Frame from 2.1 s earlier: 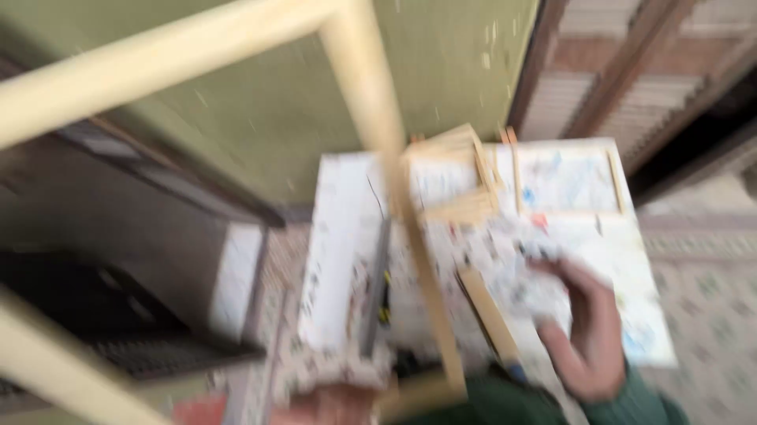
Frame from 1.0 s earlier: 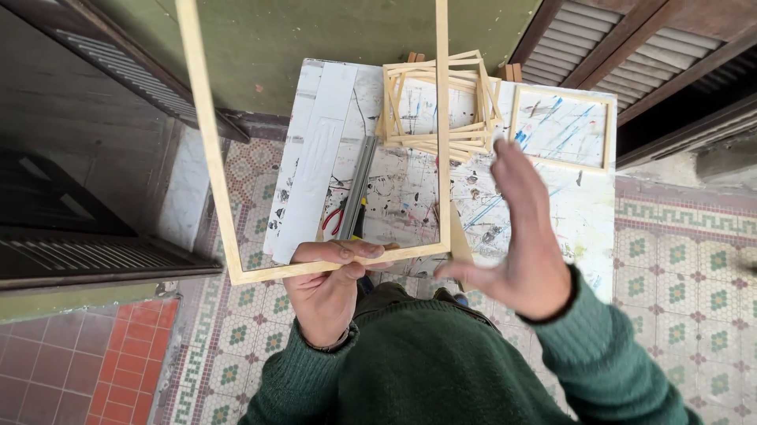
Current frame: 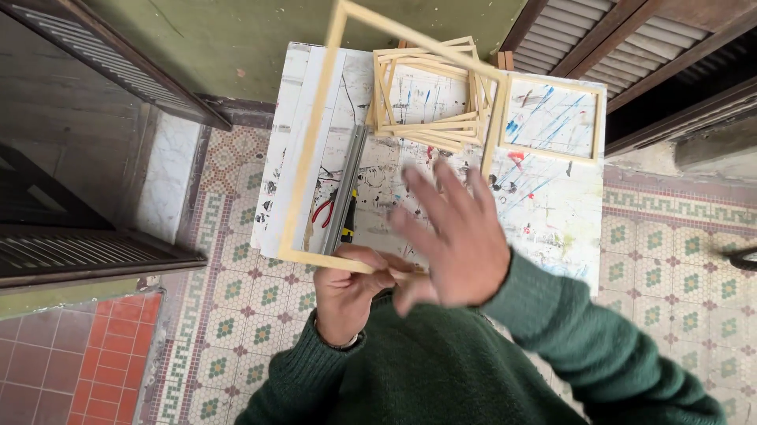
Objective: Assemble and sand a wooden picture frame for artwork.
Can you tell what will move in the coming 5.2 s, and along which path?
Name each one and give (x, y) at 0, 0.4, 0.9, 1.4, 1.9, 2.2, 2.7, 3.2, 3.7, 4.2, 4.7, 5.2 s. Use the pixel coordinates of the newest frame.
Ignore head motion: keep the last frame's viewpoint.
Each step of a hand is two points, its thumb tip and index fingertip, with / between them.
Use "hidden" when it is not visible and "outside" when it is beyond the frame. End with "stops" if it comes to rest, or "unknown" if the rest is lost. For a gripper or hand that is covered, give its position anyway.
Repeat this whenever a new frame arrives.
thin wooden picture frame: (393, 159) (391, 155) (471, 139) (555, 241) (534, 245) (529, 241) (526, 240) (531, 252) stops
left hand: (386, 271)/(378, 261) (343, 230)/(352, 223) (420, 223)/(423, 215) (516, 244)/(514, 240) (498, 245)/(496, 241) (493, 240)/(489, 236) (489, 242)/(479, 232) (490, 280)/(484, 280) (392, 355)/(388, 349) (390, 346)/(392, 349) (374, 329)/(371, 329) (409, 318)/(407, 312)
right hand: (405, 303)/(407, 189) (602, 287)/(569, 193) (685, 326)/(604, 275) (663, 381)/(606, 352) (695, 375)/(639, 356) (682, 362)/(626, 347) (701, 350)/(646, 319) (552, 310)/(536, 315) (408, 367)/(402, 363) (429, 368)/(427, 381) (550, 330)/(507, 335) (537, 337)/(522, 349)

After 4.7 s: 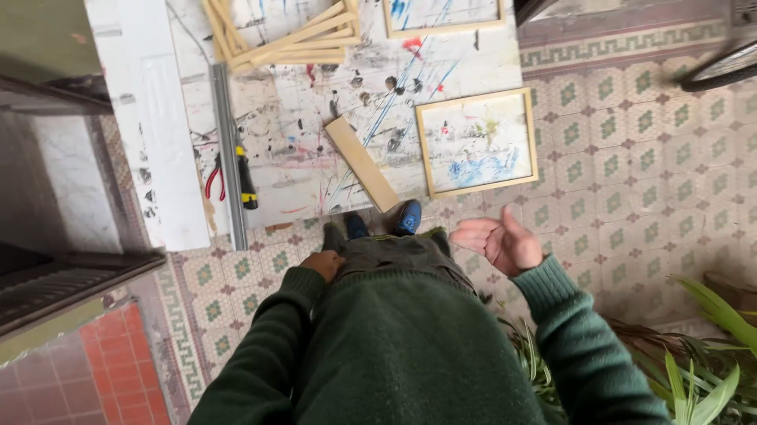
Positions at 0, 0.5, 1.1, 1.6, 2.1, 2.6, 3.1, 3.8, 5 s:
sanding block wrapped in sandpaper: (362, 164) (362, 164) (362, 164) (371, 168) (468, 188) (511, 182) (502, 180) (456, 181) (499, 176)
left hand: (346, 264)/(345, 264) (368, 245)/(367, 239) (350, 188)/(354, 179) (360, 165)/(368, 152) (478, 216)/(456, 187) (498, 192)/(506, 183) (480, 189)/(489, 176) (417, 185)/(434, 177) (504, 215)/(504, 173)
right hand: (501, 216)/(461, 232) (485, 228)/(471, 244) (396, 259)/(399, 256) (431, 248)/(426, 273) (476, 191)/(476, 177) (566, 168)/(551, 167) (559, 173)/(540, 170) (510, 179)/(492, 176) (504, 169)/(486, 153)

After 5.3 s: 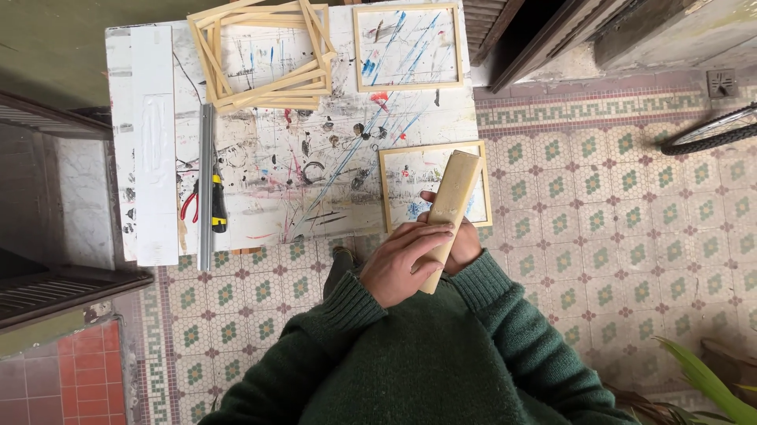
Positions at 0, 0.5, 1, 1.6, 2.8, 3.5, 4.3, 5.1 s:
sanding block wrapped in sandpaper: (447, 220) (443, 227) (449, 215) (545, 98) (511, 198) (495, 171) (500, 176) (501, 194)
left hand: (438, 265)/(447, 232) (433, 228)/(415, 187) (410, 197)/(395, 175) (417, 238)/(400, 224) (478, 243)/(468, 192) (477, 245)/(461, 191) stops
right hand: (441, 209)/(425, 196) (432, 218)/(420, 206) (469, 201)/(443, 195) (548, 95)/(553, 88) (518, 191)/(513, 181) (502, 172)/(499, 160) (506, 179)/(502, 166) (505, 192)/(501, 177)

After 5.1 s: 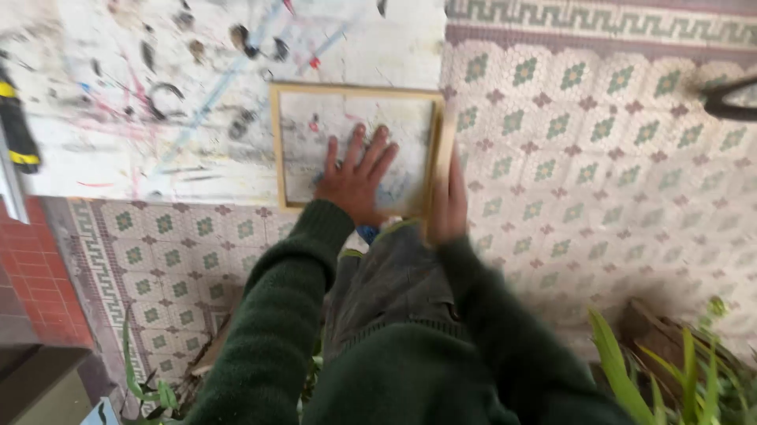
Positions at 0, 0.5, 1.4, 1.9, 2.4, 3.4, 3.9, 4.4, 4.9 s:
thin wooden picture frame: (357, 151) (360, 155) (356, 147) (353, 150) (352, 145) (353, 144) (350, 142) (344, 138) (344, 143)
sanding block wrapped in sandpaper: (440, 172) (454, 111) (440, 163) (431, 233) (435, 182) (447, 112) (435, 178) (438, 101) (434, 84)
left hand: (392, 226)/(394, 144) (388, 224)/(396, 145) (385, 221)/(393, 140) (384, 221)/(388, 139) (383, 221)/(390, 139) (387, 218)/(390, 140) (391, 215)/(390, 139) (376, 151)/(363, 103) (345, 88)/(337, 74)
right hand: (444, 175)/(452, 144) (454, 127)/(466, 95) (438, 181)/(450, 150) (428, 215)/(442, 188) (428, 179)/(445, 153) (446, 136)/(457, 108) (434, 186)/(446, 159) (433, 120)/(455, 87) (429, 103)/(440, 71)

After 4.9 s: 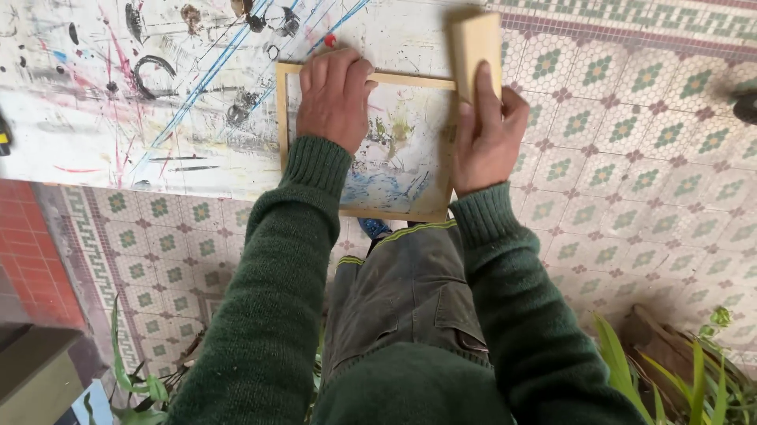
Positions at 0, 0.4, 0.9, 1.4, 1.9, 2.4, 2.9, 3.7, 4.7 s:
sanding block wrapped in sandpaper: (477, 85) (450, 59) (451, 110) (445, 47) (449, 115) (450, 40) (445, 120) (472, 69) (472, 76)
right hand: (469, 105)/(486, 70) (434, 93)/(450, 64) (445, 117)/(458, 88) (431, 97)/(448, 65) (447, 123)/(460, 97) (437, 98)/(448, 61) (443, 127)/(460, 99) (439, 97)/(460, 65) (445, 100)/(458, 69)

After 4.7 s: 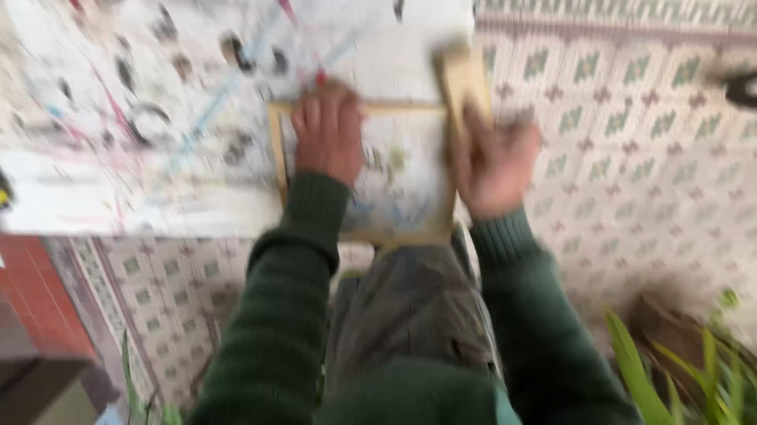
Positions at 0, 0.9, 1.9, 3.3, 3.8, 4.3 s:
sanding block wrapped in sandpaper: (468, 112) (433, 157) (415, 141) (446, 145) (432, 85) (430, 150)
right hand: (444, 135)/(454, 107) (436, 172)/(443, 139) (429, 157)/(430, 125) (444, 161)/(450, 129) (429, 137)/(429, 102) (437, 162)/(443, 130)

